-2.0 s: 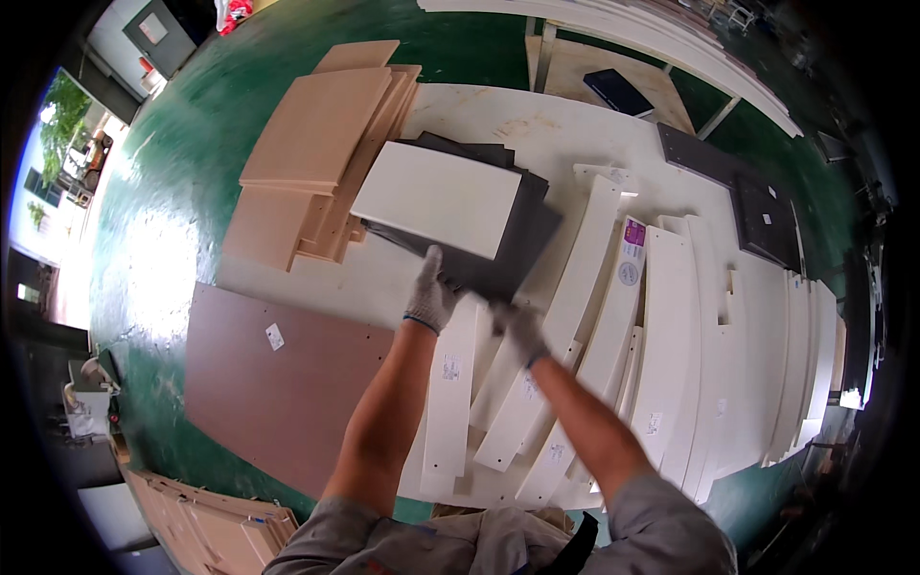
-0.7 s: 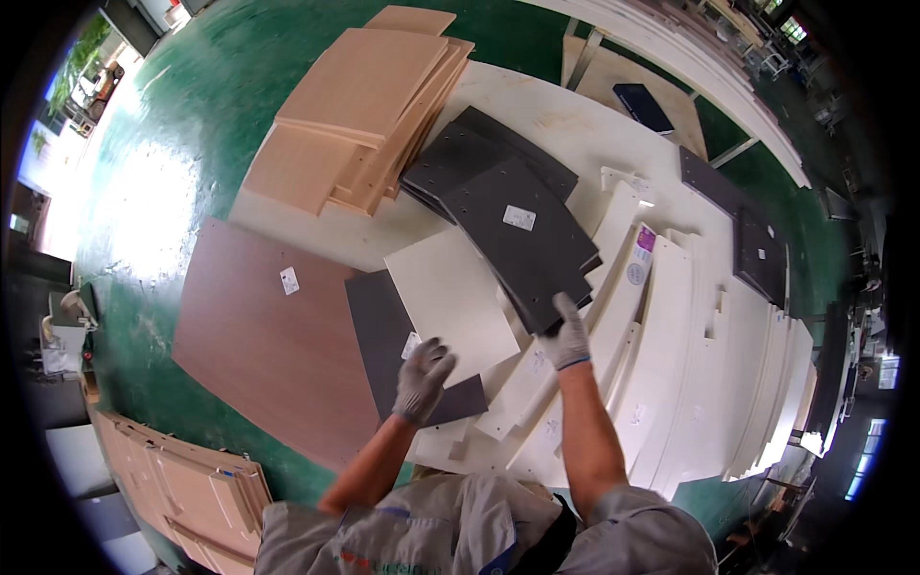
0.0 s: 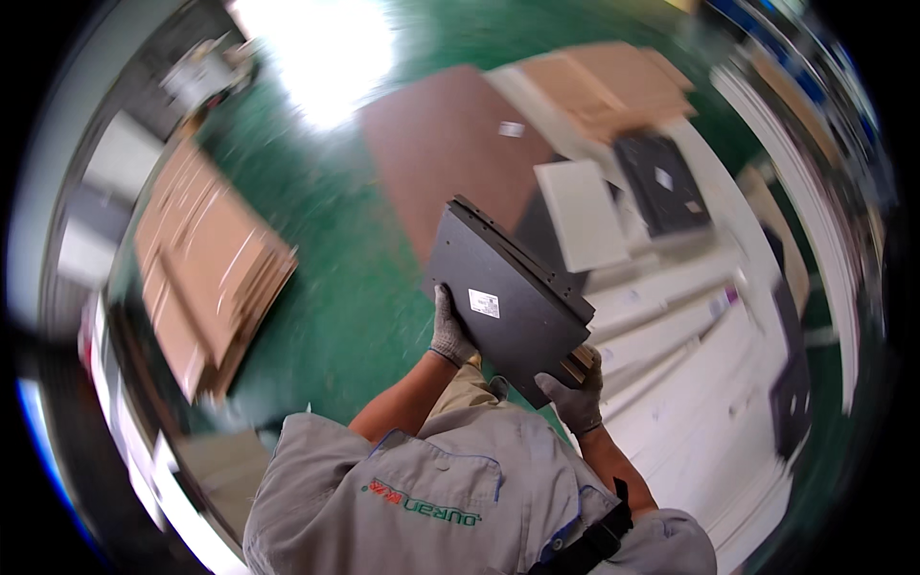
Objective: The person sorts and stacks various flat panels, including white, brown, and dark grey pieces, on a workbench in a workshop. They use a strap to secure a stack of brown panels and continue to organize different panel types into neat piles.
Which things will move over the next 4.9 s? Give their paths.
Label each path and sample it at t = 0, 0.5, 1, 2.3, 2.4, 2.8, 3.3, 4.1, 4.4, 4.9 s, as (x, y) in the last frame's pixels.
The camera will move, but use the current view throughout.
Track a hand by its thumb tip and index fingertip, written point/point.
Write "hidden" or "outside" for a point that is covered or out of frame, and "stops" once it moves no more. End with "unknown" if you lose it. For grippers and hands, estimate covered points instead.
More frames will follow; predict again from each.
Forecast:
stack of notched dark grey panels: (506, 305) (308, 494) (217, 511) (152, 466) stops
left hand: (437, 283)/(480, 275) (312, 499)/(321, 479) (232, 526)/(238, 515) (259, 565)/(265, 565) (261, 566)/(266, 566) (259, 565)/(264, 565) (244, 568)/(256, 570) stops
right hand: (544, 379)/(570, 349) (351, 485)/(342, 460) (225, 493)/(227, 486) (163, 458)/(167, 455) (163, 460)/(168, 456) (166, 460)/(172, 453) (147, 454)/(139, 438) (157, 462)/(152, 448) (154, 458)/(156, 453) (153, 460)/(156, 457)

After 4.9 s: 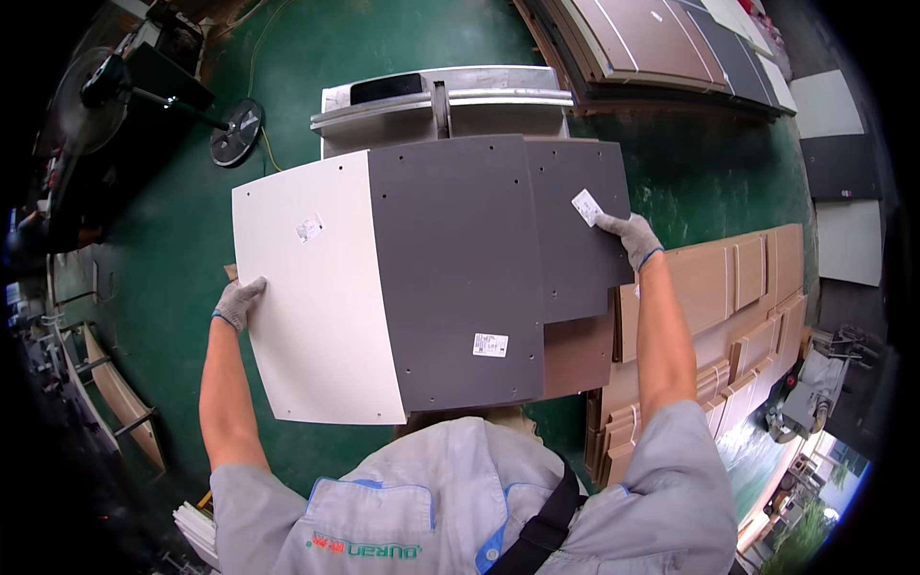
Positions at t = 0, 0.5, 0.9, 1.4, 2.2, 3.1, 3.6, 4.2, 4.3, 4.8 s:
stack of large white panels: (313, 287) (323, 289) (346, 300) (346, 300) (317, 306) (311, 293) stops
stack of large dark grey panels: (457, 273) (457, 273) (470, 271) (467, 276) (464, 275) (464, 330) stops
left hand: (262, 279)/(263, 278) (265, 200)/(241, 187) (476, 165)/(452, 140) (473, 167)/(449, 131) (299, 323)/(308, 324) (340, 485)/(344, 485) (384, 515)/(393, 512) (395, 566)/(402, 558) (408, 566)/(415, 559) (434, 536)/(443, 531)
right hand: (598, 216)/(596, 216) (596, 215)/(598, 220) (608, 202)/(599, 217) (601, 196)/(595, 214) (520, 347)/(545, 333) (403, 449)/(401, 427) (370, 448)/(364, 430) (359, 494)/(356, 487) (360, 493)/(359, 486) (346, 514)/(345, 507)

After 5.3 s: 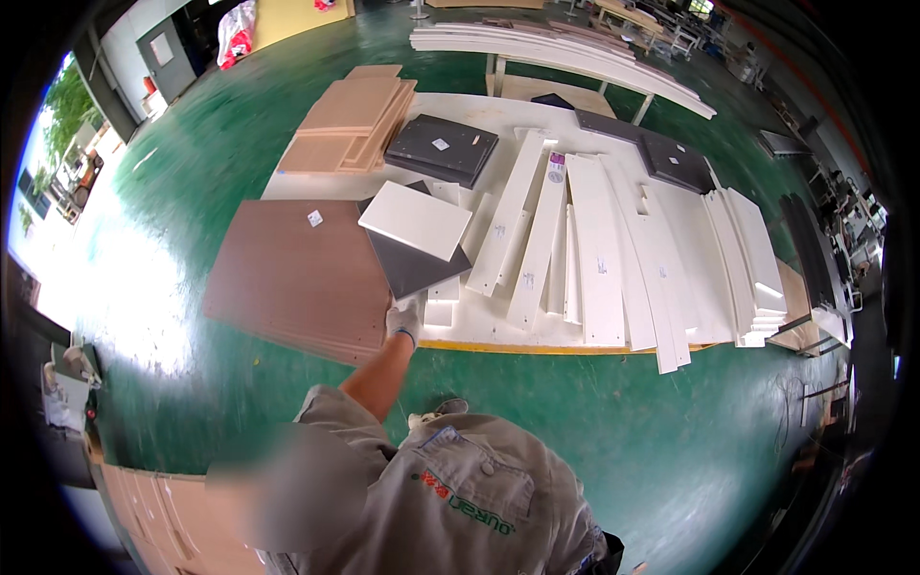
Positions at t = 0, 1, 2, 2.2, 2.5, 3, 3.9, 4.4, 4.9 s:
small white panel: (415, 220) (436, 229) hidden hidden hidden hidden hidden hidden hidden
dark grey rectangular panel: (413, 267) (382, 259) hidden hidden hidden hidden hidden hidden hidden
left hand: (412, 301)/(401, 304) (332, 288)/(329, 292) (497, 506)/(497, 498) outside outside outside outside outside outside
right hand: (549, 464)/(548, 470) (534, 467)/(534, 465) outside outside outside outside unknown

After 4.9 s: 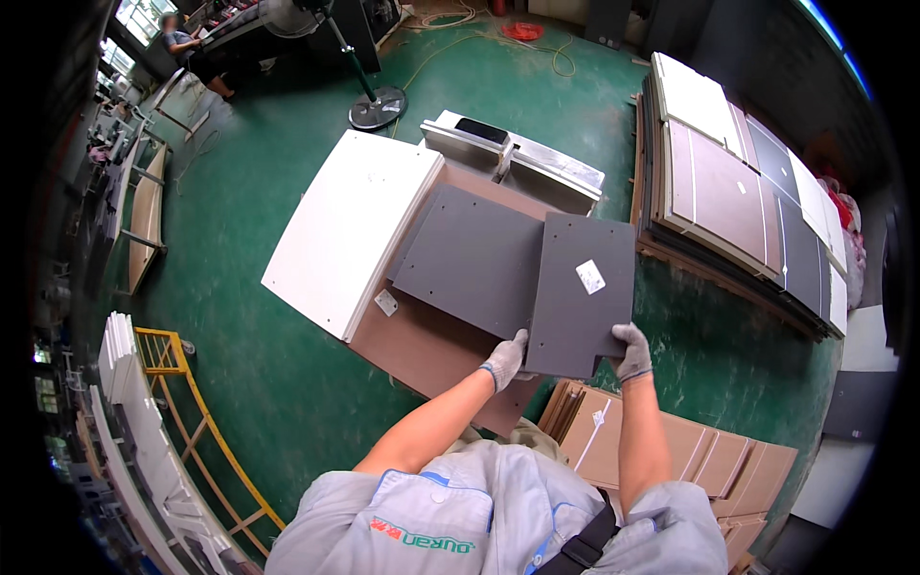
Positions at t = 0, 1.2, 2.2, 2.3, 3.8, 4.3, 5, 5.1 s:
stack of notched dark grey panels: (582, 292) (571, 255) (481, 341) (468, 351) (416, 337) stops
stack of large white panels: (352, 227) (369, 237) (350, 234) stops
stack of large dark grey panels: (474, 262) (484, 229) (484, 229) (484, 229) (474, 251) (500, 262) (593, 338) (558, 358)
left hand: (524, 331)/(537, 346) (342, 188)/(337, 186) (454, 360)/(458, 347) (449, 361)/(456, 350) (406, 362)/(413, 386) (392, 373)/(392, 379) (542, 322)/(548, 315) (521, 363)/(528, 348)
right hand: (618, 328)/(611, 316) (610, 307)/(606, 293) (528, 377)/(532, 359) (519, 382)/(522, 363) (503, 221)/(525, 203) (603, 298)/(600, 302) (680, 398)/(676, 381) (673, 413)/(667, 401)

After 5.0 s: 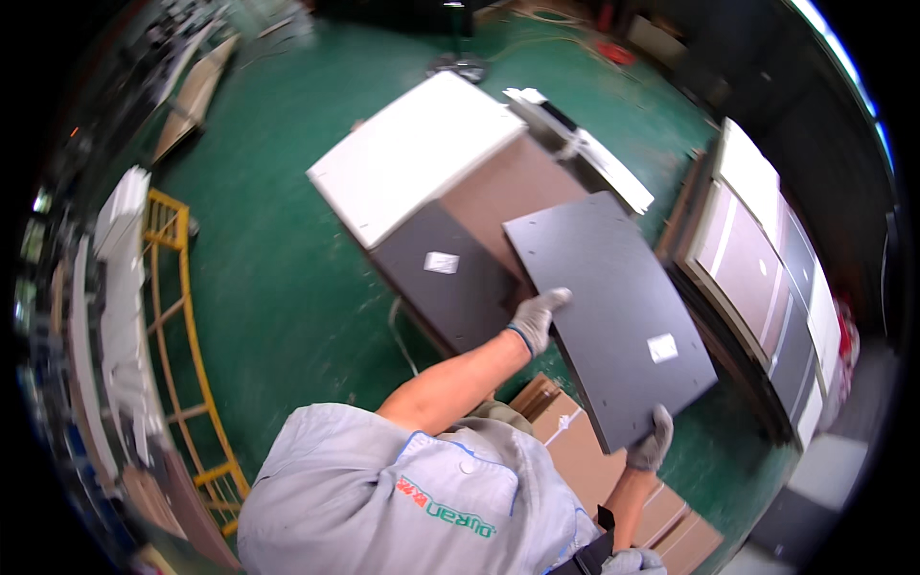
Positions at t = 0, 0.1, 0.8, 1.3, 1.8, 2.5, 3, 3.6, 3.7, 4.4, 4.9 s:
stack of large dark grey panels: (611, 313) (580, 315) (195, 394) (132, 357) (111, 312) (110, 256) (119, 257) (90, 337) stops
grooved dark grey panels: hidden hidden hidden hidden hidden hidden hidden (126, 429) (126, 429) (119, 424) (105, 394)
left hand: (564, 292)/(568, 290) (537, 316)/(546, 307) (219, 429)/(215, 413) (154, 378)/(157, 370) (132, 328)/(137, 324) (125, 273)/(129, 274) (127, 377)/(128, 379) (137, 425)/(143, 432) (136, 423)/(142, 433) (130, 420)/(135, 430) (120, 401)/(126, 406)
right hand: (658, 413)/(658, 399) (648, 425)/(646, 412) (304, 296)/(302, 293) (175, 276)/(183, 282) (145, 270)/(151, 272) (144, 233)/(148, 236) (137, 242)/(142, 231) (121, 401)/(121, 396) (122, 405)/(120, 399) (114, 404)/(118, 398) (101, 369)/(104, 355)

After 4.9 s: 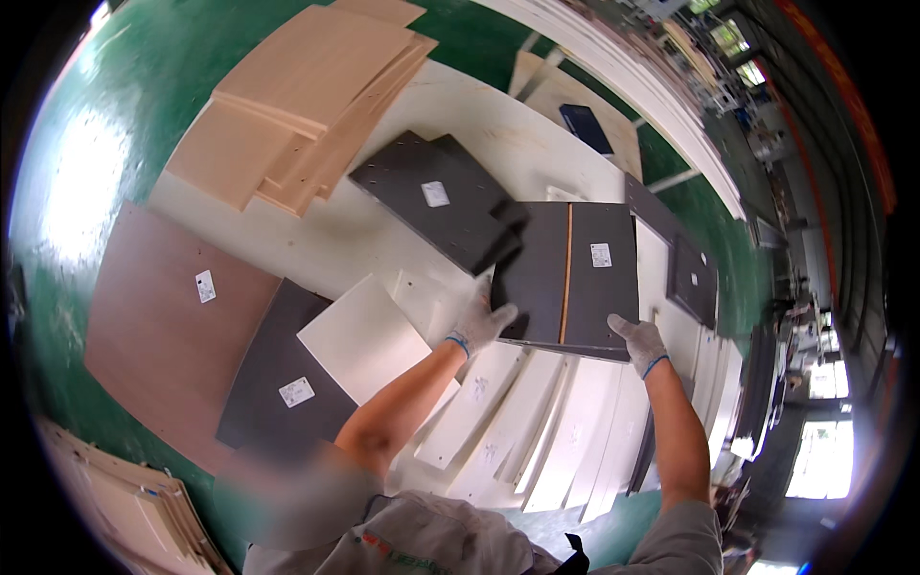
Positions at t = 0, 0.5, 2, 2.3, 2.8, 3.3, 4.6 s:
grooved dark grey panels: (566, 276) (607, 561) hidden hidden outside outside hidden
left hand: (509, 306)/(490, 281) (570, 530)/(572, 522) outside outside outside outside (213, 540)/(215, 539)
right hand: (611, 318)/(617, 331) outside unknown

